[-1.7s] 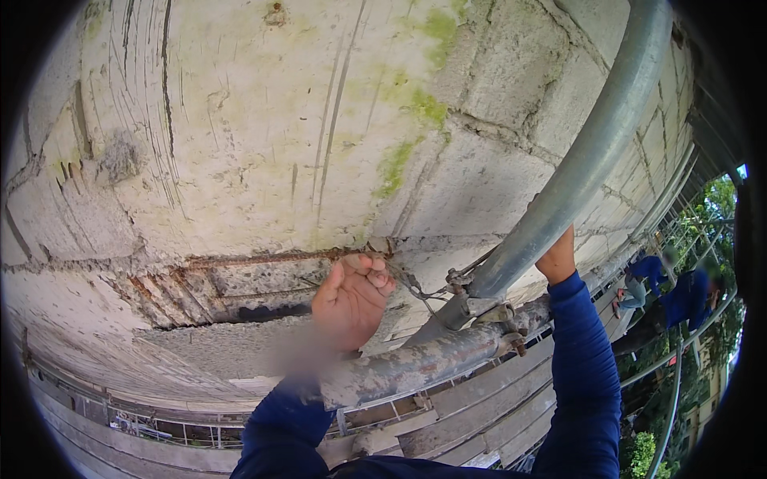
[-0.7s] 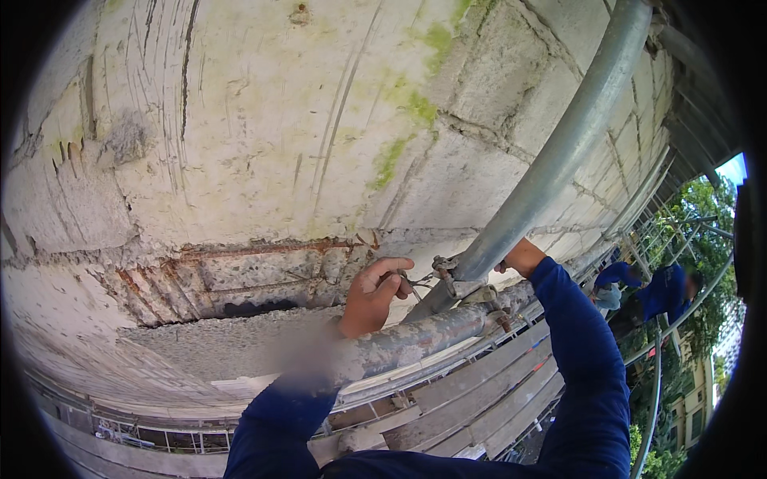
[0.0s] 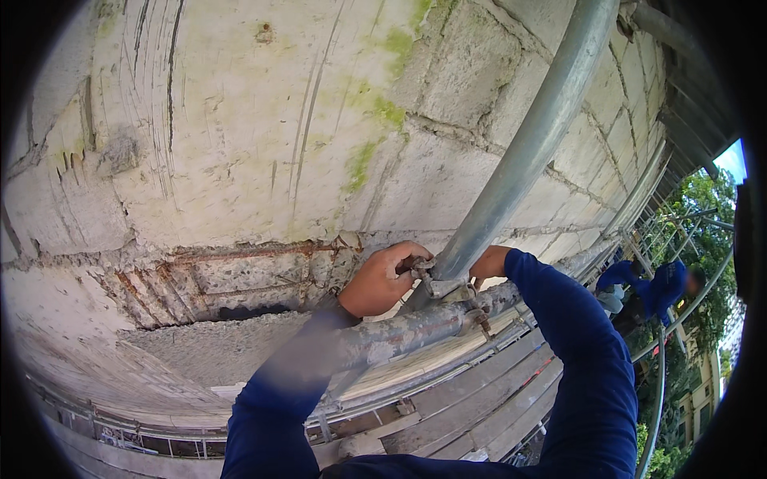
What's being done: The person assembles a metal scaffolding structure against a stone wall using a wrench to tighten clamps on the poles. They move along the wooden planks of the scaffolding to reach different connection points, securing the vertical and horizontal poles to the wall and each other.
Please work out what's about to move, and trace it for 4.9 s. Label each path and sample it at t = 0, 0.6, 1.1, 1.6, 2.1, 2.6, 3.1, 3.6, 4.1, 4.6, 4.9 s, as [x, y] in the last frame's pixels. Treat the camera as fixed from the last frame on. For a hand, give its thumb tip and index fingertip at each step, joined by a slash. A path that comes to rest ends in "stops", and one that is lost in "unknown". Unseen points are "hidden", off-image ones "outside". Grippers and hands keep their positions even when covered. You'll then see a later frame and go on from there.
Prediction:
metal combination wrench: [443, 247] [443, 235] [446, 210] [424, 214] [436, 239] [427, 251] [423, 251] [424, 249] [425, 240] [439, 210] [439, 219]
left hand: [407, 277]/[428, 258] [399, 275]/[403, 267] [397, 268]/[400, 265] [400, 273]/[400, 261] [397, 268]/[396, 263] [399, 269]/[396, 263] [401, 274]/[397, 264] [412, 275]/[408, 256] [408, 272]/[399, 254] [411, 269]/[404, 264] [411, 269]/[405, 263]
right hand: [457, 269]/[451, 271] [484, 213]/[479, 210] [471, 160]/[461, 160] [433, 138]/[413, 153] [500, 174]/[480, 172] [504, 202]/[495, 206] [483, 224]/[475, 213] [464, 273]/[465, 270] [475, 222]/[462, 211] [445, 195]/[457, 180] [453, 208]/[463, 190]

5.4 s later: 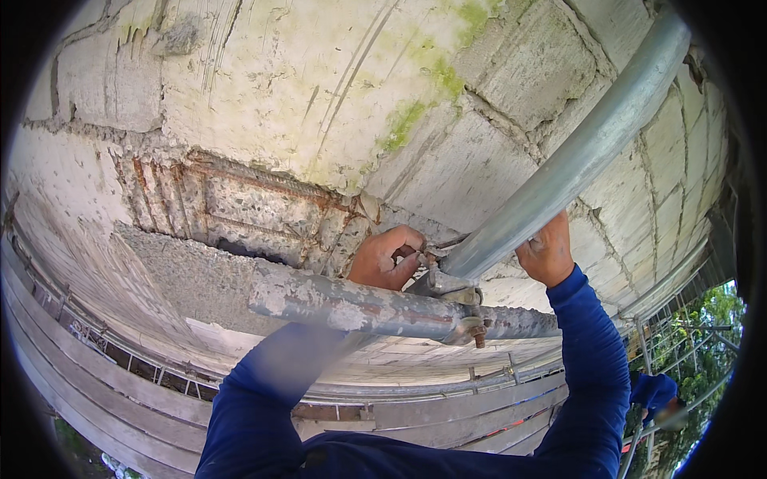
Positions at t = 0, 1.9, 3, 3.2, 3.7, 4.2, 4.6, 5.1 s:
metal combination wrench: [457, 241] [439, 257] [450, 240] [452, 240] [457, 239] [440, 246] [431, 256] [449, 248]
left hand: [415, 259]/[418, 251] [414, 263]/[418, 248] [416, 263]/[423, 224] [413, 262]/[420, 227] [407, 262]/[419, 239] [410, 262]/[421, 240] [411, 264]/[431, 240] [412, 265]/[433, 236]
right hand: [516, 234]/[507, 218] [464, 284]/[452, 280] [496, 253]/[483, 232] [500, 249]/[487, 230] [515, 226]/[499, 209] [504, 245]/[495, 223] [472, 277]/[462, 259] [448, 279]/[433, 268]

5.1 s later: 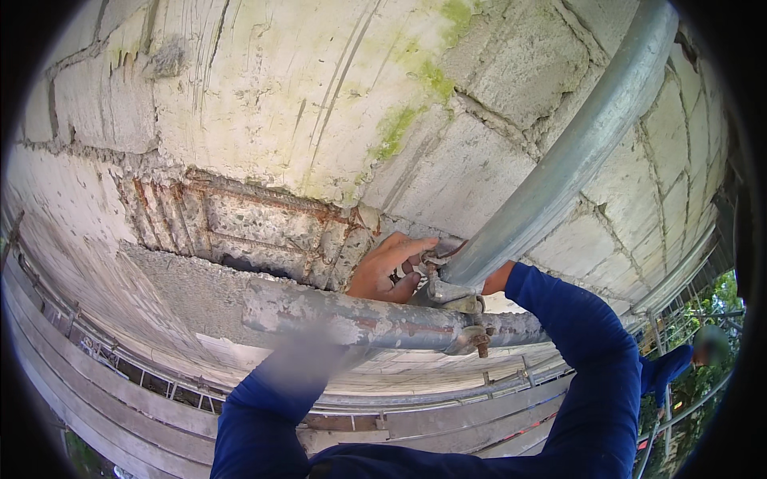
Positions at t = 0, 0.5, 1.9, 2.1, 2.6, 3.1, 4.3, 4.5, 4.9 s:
metal combination wrench: [451, 253] [419, 245] [370, 238] [381, 236] [474, 218] [512, 168] [392, 243] [429, 207] [439, 245]
left hand: [412, 273]/[432, 242] [408, 248]/[414, 231] [332, 228]/[348, 232] [360, 228]/[369, 230] [512, 199]/[505, 200] [551, 145]/[536, 147] [336, 231]/[344, 227] [432, 171]/[428, 182] [514, 204]/[504, 211]
right hand: [451, 285]/[436, 274] [459, 268]/[442, 252] [527, 300]/[517, 305] [526, 302]/[517, 306] [522, 299]/[516, 299] [523, 298]/[518, 296] [522, 304]/[517, 303] [520, 301]/[515, 298] [520, 299]/[516, 297]

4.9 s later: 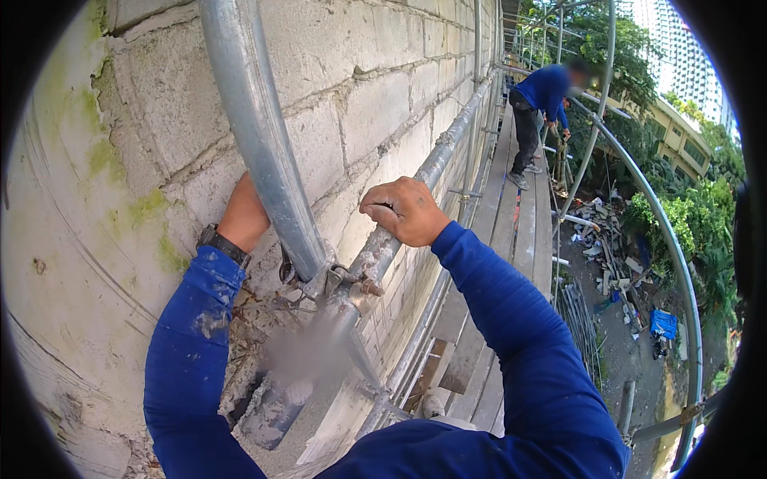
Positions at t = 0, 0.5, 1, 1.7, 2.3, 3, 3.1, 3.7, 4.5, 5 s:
metal combination wrench: [284, 257] [238, 192] [239, 326] [265, 311] [241, 292] [240, 294] [243, 295] [243, 303] [244, 300] [236, 301]
left hand: [287, 171]/[289, 181] [224, 153]/[239, 167] [212, 349]/[214, 336] [242, 353]/[237, 339] [213, 295]/[218, 286] [213, 298]/[218, 289] [216, 300]/[221, 290] [217, 313]/[220, 302] [218, 311]/[221, 299] [210, 309]/[216, 298]

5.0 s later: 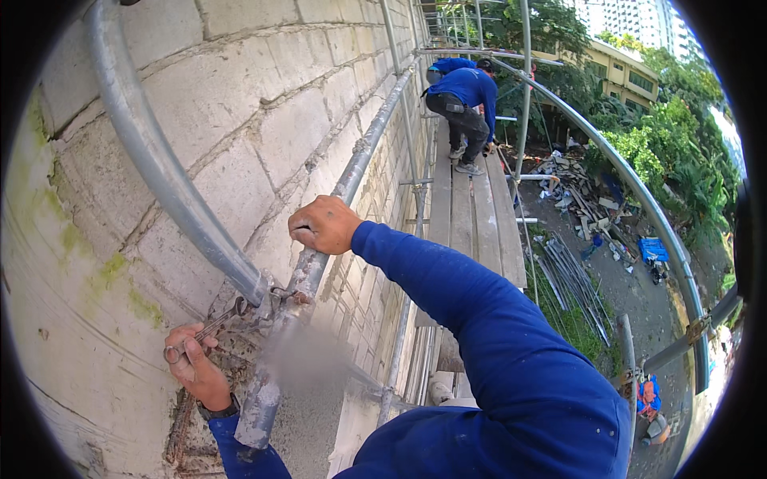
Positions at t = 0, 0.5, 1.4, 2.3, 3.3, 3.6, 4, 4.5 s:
metal combination wrench: [207, 329] [212, 277] [241, 342] [245, 236] [236, 336] [225, 265] [218, 223] [230, 347]
left hand: [187, 339]/[191, 331] [200, 258]/[204, 265] [232, 373]/[231, 365] [234, 200]/[235, 199] [224, 360]/[227, 351] [217, 242]/[222, 245] [209, 198]/[214, 206] [222, 370]/[221, 360]
right hand: [298, 234]/[300, 235] [312, 228]/[315, 228] [313, 228]/[317, 229] [307, 228]/[312, 230] [314, 227]/[319, 229] stops

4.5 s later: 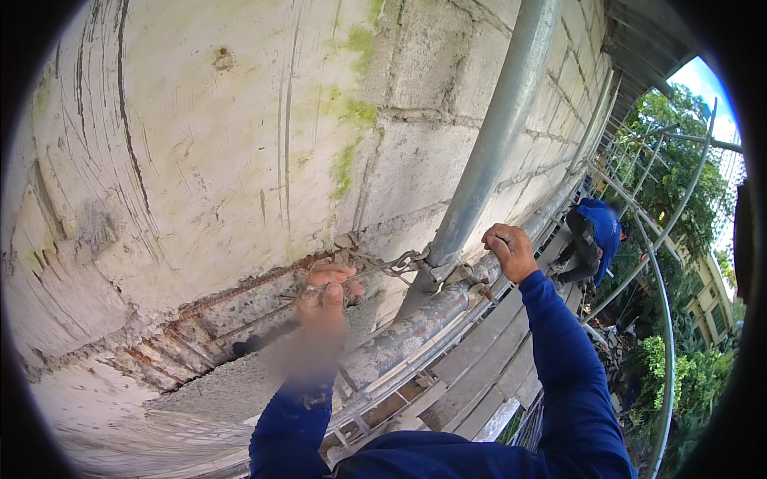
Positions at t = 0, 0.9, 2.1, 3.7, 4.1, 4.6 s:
metal combination wrench: [364, 273] [432, 206] [380, 279] [379, 276] [381, 274] [426, 207]
left hand: [336, 285]/[341, 276] [450, 181]/[444, 189] [343, 314]/[347, 303] [339, 298]/[345, 289] [339, 302]/[347, 292] [436, 177]/[433, 183]

